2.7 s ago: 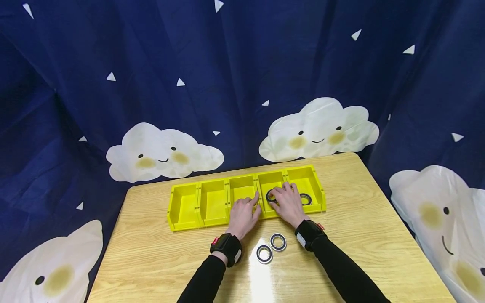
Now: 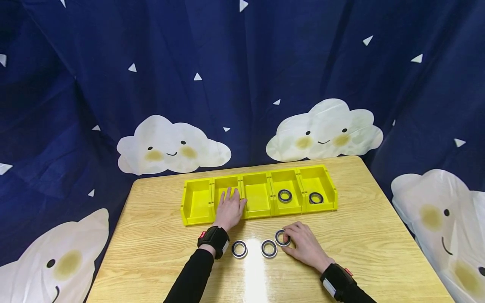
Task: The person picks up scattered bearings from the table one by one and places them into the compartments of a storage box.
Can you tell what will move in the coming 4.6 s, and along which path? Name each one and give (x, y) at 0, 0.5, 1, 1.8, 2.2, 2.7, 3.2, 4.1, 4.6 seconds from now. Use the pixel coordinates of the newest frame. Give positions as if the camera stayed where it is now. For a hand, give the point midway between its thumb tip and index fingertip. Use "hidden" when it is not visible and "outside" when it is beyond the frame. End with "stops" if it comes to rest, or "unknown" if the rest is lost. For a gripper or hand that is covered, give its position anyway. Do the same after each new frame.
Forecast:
black and silver ring bearing: (283, 238) (281, 232) (272, 216) (263, 199) stops
right hand: (287, 245) (285, 239) (276, 223) (264, 203) stops

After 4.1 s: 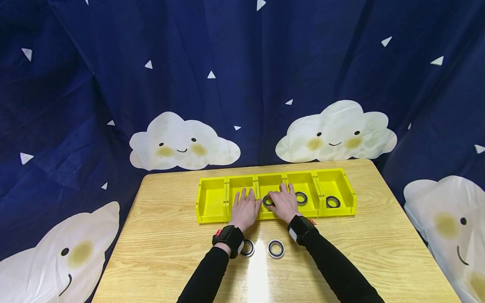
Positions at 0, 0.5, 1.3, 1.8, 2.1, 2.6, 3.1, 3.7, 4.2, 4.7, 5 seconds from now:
right hand: (271, 203) (271, 203) (271, 204) (283, 196) (291, 196) (305, 192) (311, 186) stops

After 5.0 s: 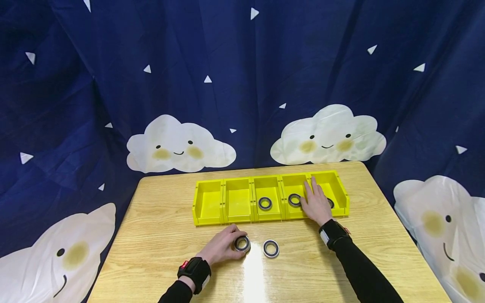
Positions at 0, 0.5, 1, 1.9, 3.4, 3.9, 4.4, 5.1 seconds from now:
black and silver ring bearing: (242, 243) (241, 240) (241, 231) (240, 210) (239, 201) (239, 203) (240, 208) hidden
left hand: (248, 244) (247, 240) (247, 232) (246, 211) (244, 202) (243, 203) (242, 201) (256, 210)

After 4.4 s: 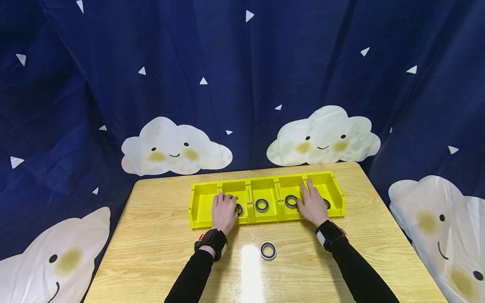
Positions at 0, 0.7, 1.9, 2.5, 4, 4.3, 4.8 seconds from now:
black and silver ring bearing: (268, 251) (268, 251) (268, 251) (268, 251) (239, 222) (231, 215) (219, 204)
left hand: (238, 202) (252, 212) (274, 255) (273, 253) (244, 221) (237, 214) (225, 202)

